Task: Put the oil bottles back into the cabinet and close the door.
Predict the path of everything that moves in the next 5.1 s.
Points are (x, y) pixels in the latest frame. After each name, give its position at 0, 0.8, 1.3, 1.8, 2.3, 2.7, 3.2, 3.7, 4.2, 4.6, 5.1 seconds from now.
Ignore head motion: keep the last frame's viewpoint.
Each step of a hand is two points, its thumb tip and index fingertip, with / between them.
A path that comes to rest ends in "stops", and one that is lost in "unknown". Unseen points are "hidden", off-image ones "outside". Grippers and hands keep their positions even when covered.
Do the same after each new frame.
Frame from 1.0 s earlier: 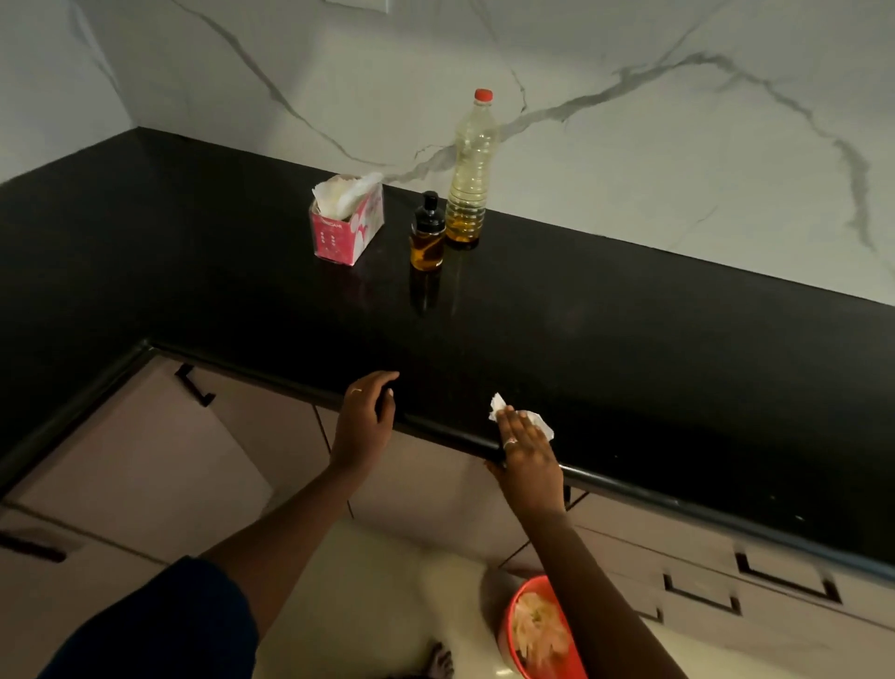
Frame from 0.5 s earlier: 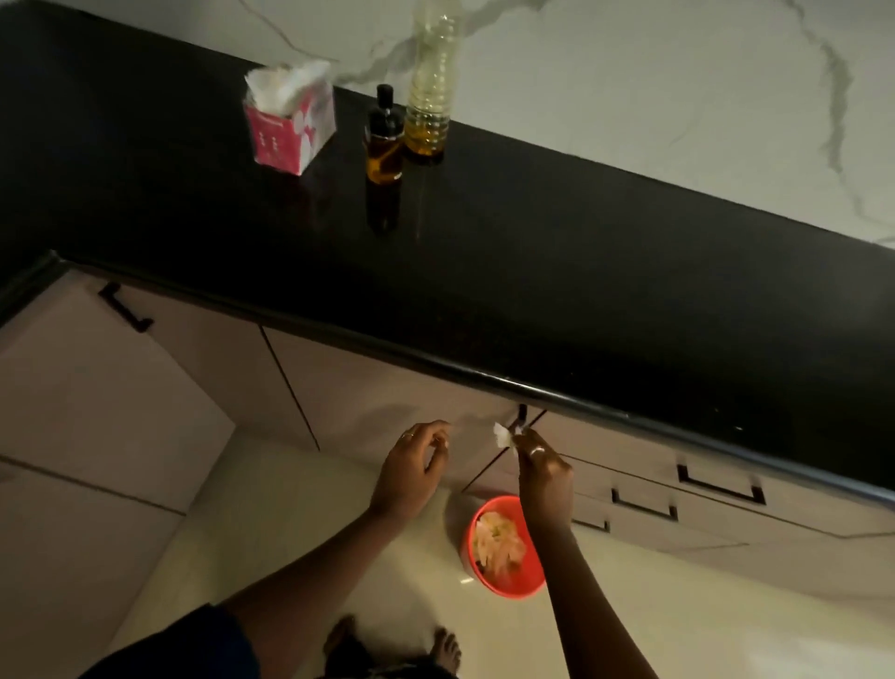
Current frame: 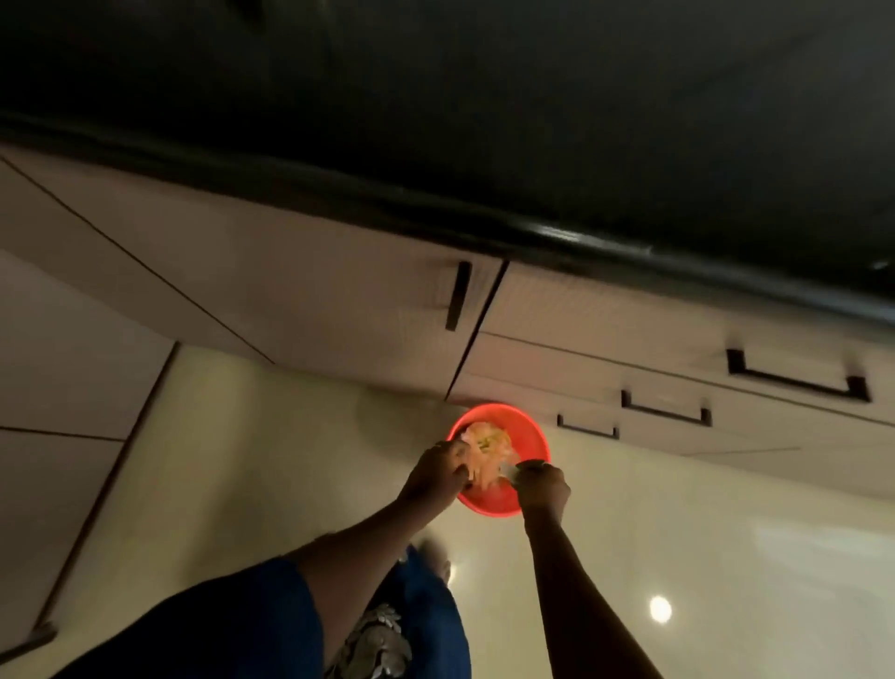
crumpled white paper towel: (509, 472) (481, 482) hidden hidden hidden hidden hidden hidden hidden hidden hidden
left hand: (465, 463)/(464, 441) (418, 482)/(420, 459) (236, 377)/(257, 331) outside outside outside outside outside unknown
right hand: (517, 469)/(519, 468) (458, 501)/(459, 498) (259, 372)/(275, 322) outside outside outside outside outside unknown

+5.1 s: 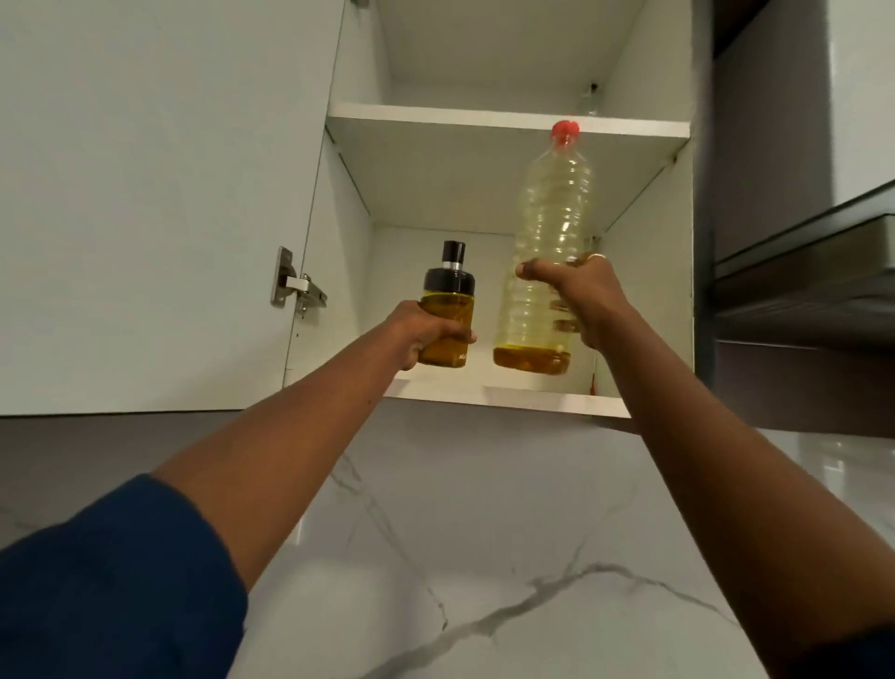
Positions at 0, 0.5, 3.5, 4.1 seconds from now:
small oil bottle with black cap: (447, 308) (445, 332) hidden hidden
large clear oil bottle with red cap: (547, 255) (520, 292) hidden hidden
brown cabinet door with white inner face: (157, 203) (157, 203) (541, 152) (501, 218)
left hand: (482, 332)/(454, 313) (476, 356)/(446, 338) (621, 471)/(677, 330) (558, 470)/(581, 386)
right hand: (516, 267)/(547, 262) (491, 300)/(526, 292) outside (687, 426)/(723, 375)

